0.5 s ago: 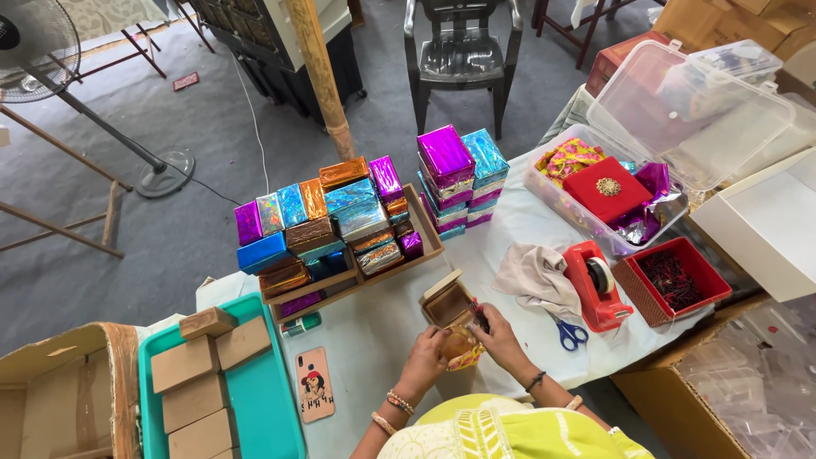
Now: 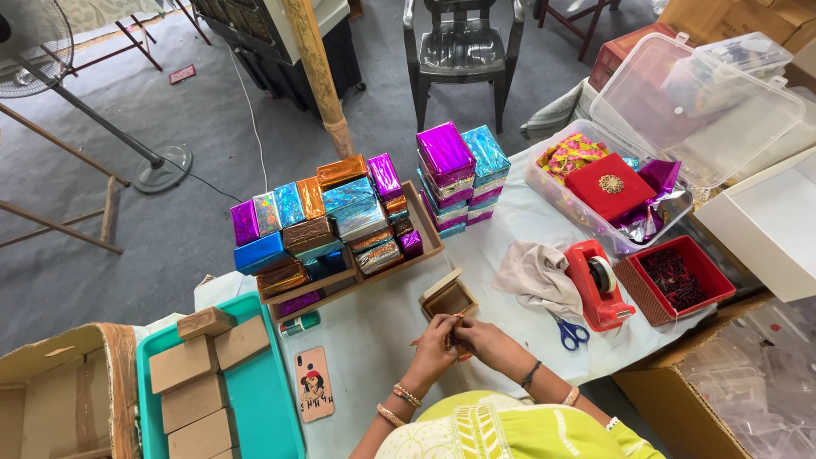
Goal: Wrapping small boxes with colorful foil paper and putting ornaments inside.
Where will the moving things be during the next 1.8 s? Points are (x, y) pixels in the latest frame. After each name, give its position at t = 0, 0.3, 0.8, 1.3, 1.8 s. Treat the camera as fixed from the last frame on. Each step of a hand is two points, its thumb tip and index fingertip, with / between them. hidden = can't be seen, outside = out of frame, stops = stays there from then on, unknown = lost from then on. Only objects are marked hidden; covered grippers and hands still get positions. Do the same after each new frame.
small yellow and pink drawstring pouch: (462, 353) (463, 354) (460, 325) (454, 330) (444, 343)
left hand: (457, 345)/(458, 319) (454, 346)/(460, 318) (442, 335)/(451, 311) (433, 340)/(429, 336) (426, 354)/(423, 354)
right hand: (463, 344)/(454, 335) (460, 339)/(458, 332) (466, 334)/(463, 306) (476, 333)/(477, 330) (493, 317)/(480, 314)

